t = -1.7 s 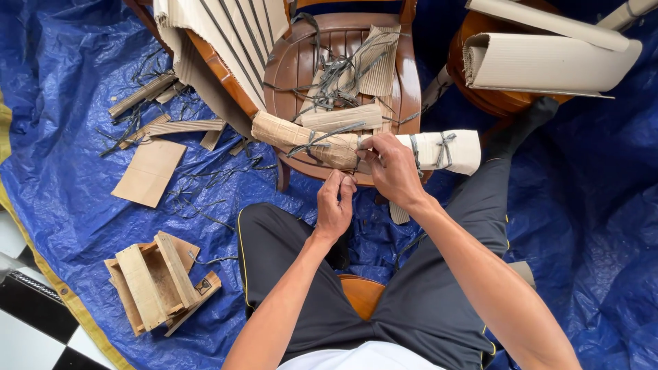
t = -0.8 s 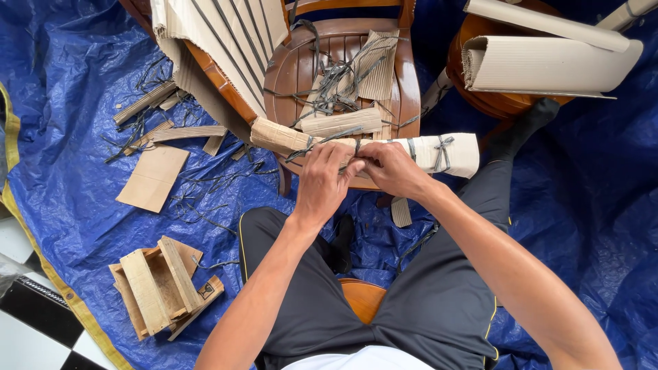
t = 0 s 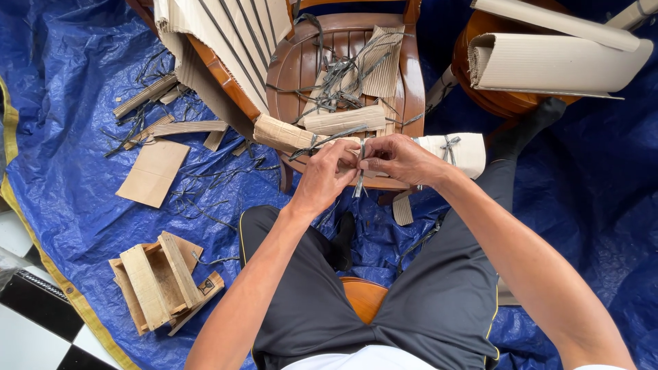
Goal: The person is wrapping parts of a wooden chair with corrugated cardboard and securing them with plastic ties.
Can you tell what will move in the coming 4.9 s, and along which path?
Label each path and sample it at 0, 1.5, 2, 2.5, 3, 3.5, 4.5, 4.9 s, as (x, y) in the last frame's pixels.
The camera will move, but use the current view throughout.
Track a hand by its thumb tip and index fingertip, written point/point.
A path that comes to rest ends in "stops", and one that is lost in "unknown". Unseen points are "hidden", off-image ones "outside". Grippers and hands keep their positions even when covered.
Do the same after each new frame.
dark grey plastic tie: hidden hidden hidden hidden (351, 97) (374, 62) (386, 114) (358, 111)
left hand: (357, 169)/(359, 148) (351, 164)/(347, 161) (334, 148)/(336, 140) (315, 87)/(312, 93) (311, 88)/(308, 96) (310, 92)/(307, 100) (338, 172)/(337, 134) (330, 167)/(337, 121)
right hand: (362, 166)/(364, 166) (369, 178)/(371, 174) (369, 184)/(375, 173) (391, 85)/(388, 88) (357, 97)/(359, 95) (378, 70)/(378, 51) (410, 108)/(414, 111) (377, 106)/(381, 106)

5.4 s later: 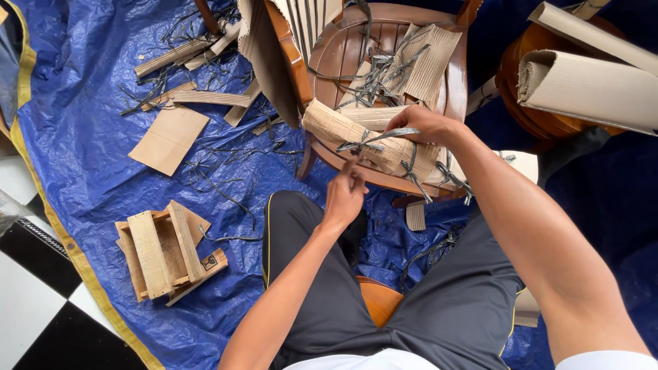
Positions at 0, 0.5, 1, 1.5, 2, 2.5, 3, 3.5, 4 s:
dark grey plastic tie: (363, 144) (362, 143) (390, 126) (391, 147) (385, 167) (371, 179) (371, 179) (375, 160) (378, 165)
left hand: (361, 175)/(358, 152) (375, 163)/(379, 156) (366, 175)/(364, 182) (358, 177)/(354, 175) (385, 178)/(391, 156) (376, 172)/(377, 166) (384, 179)/(379, 161) (361, 165)/(367, 158) (374, 166)/(368, 161)
right hand: (391, 140)/(388, 138) (383, 140)/(382, 144) (408, 101)/(404, 101) (439, 136)/(435, 135) (394, 188)/(389, 183) (384, 172)/(381, 162) (381, 177)/(382, 167) (375, 176)/(380, 173) (390, 182)/(383, 166)

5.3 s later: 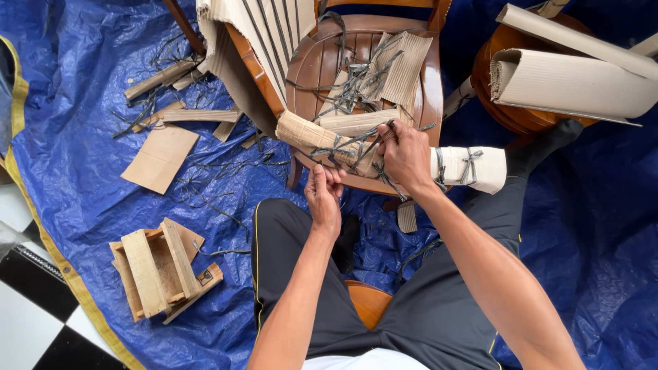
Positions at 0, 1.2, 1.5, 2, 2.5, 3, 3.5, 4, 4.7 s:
dark grey plastic tie: (363, 154) (352, 147) (358, 139) (355, 150) (356, 151) (357, 153) (356, 152) (354, 161) (354, 153)
left hand: (315, 166)/(329, 180) (346, 141)/(344, 138) (357, 142)/(347, 140) (333, 144)/(344, 146) (351, 158)/(346, 143) (354, 162)/(348, 143) (350, 161)/(341, 140) (350, 153)/(354, 147) (349, 163)/(341, 159)
right hand: (380, 125)/(383, 139) (354, 161)/(352, 154) (356, 153)/(358, 156) (354, 150)/(354, 158) (356, 155)/(354, 156) (355, 157)/(352, 157) (357, 160)/(357, 155) (355, 163)/(361, 156) (362, 150)/(367, 147)

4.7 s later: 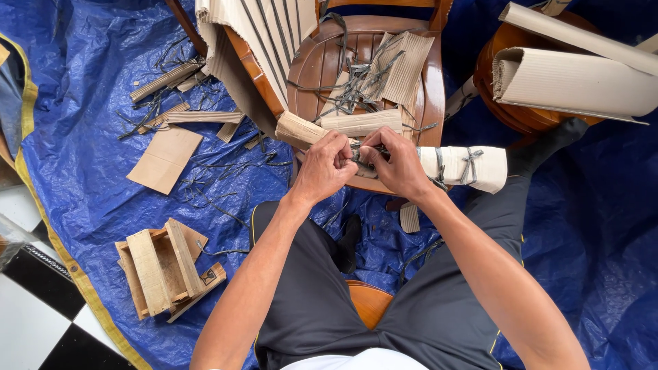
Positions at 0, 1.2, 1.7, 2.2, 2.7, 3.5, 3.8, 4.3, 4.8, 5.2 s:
dark grey plastic tie: hidden hidden hidden (360, 97) (375, 22) (320, 108) (316, 106) (301, 147) (308, 143) (299, 110)
left hand: (352, 165)/(344, 160) (356, 159)/(352, 155) (345, 93)/(340, 94) (342, 81)/(339, 89) (341, 82)/(338, 87) (300, 140)/(285, 132) (305, 147)/(308, 142) (293, 160)/(293, 170) (304, 157)/(302, 157) (295, 114)/(291, 116)
right hand: (364, 151)/(369, 148) (379, 124)/(372, 137) (407, 78)/(405, 82) (368, 115)/(362, 115) (379, 37)/(378, 32) (336, 121)/(329, 123) (330, 118)/(326, 119) (337, 106)/(320, 115) (318, 113)/(315, 112) (306, 123)/(304, 121)

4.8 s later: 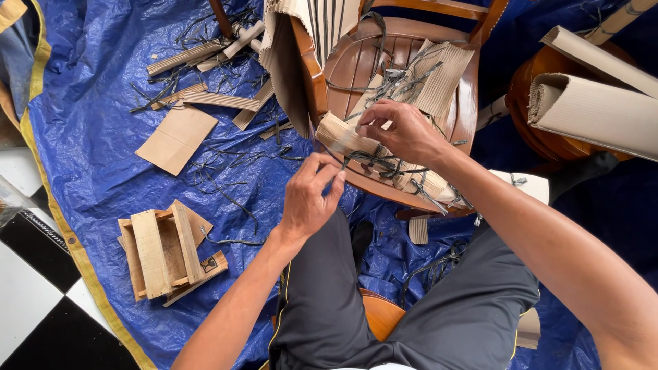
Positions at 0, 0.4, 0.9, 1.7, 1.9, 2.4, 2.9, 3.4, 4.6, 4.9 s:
dark grey plastic tie: (347, 160) (345, 126) (350, 132) (346, 142) (349, 147) (359, 144) (352, 145) (351, 141) (348, 142) (346, 161)
left hand: (343, 175)/(340, 174) (343, 131)/(337, 132) (330, 116)/(335, 117) (338, 148)/(331, 147) (330, 167)/(323, 170) (322, 147)/(328, 164) (320, 148)/(327, 163) (322, 153)/(331, 167) (340, 153)/(341, 133) (347, 155)/(340, 140)
right hand: (361, 130)/(357, 127) (347, 138)/(345, 136) (347, 140)/(354, 153) (358, 147)/(358, 136) (367, 130)/(372, 130) (381, 110)/(377, 123) (357, 139)/(357, 134) (354, 135)/(355, 138) (350, 147)/(351, 156) (352, 155)/(353, 155)

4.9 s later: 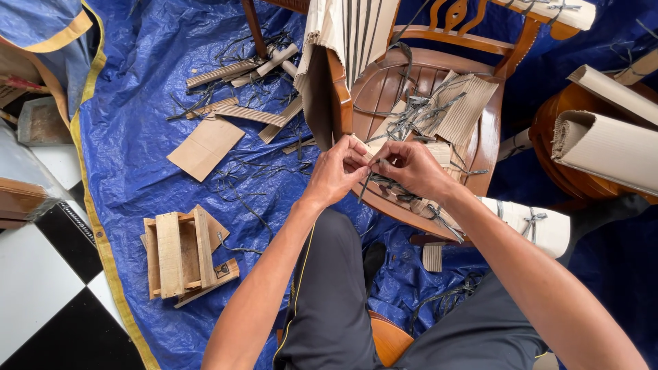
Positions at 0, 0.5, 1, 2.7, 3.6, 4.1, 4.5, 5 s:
dark grey plastic tie: (369, 173) (372, 166) (375, 168) (351, 183) stops
dark grey plastic tie: hidden hidden hidden (385, 151) (388, 120) (364, 209) (312, 264) (378, 294)
left hand: (370, 169)/(364, 154) (367, 161)/(370, 151) (365, 169)/(364, 162) outside (274, 325)/(273, 336) (267, 309)/(267, 303) (305, 293)/(317, 293) (358, 324)/(357, 323)
right hand: (374, 169)/(376, 169) (385, 169)/(384, 163) (383, 166)/(386, 160) (393, 168)/(387, 165) (391, 123)/(397, 118) (373, 218)/(374, 219) (320, 333)/(322, 325) (380, 283)/(361, 284)

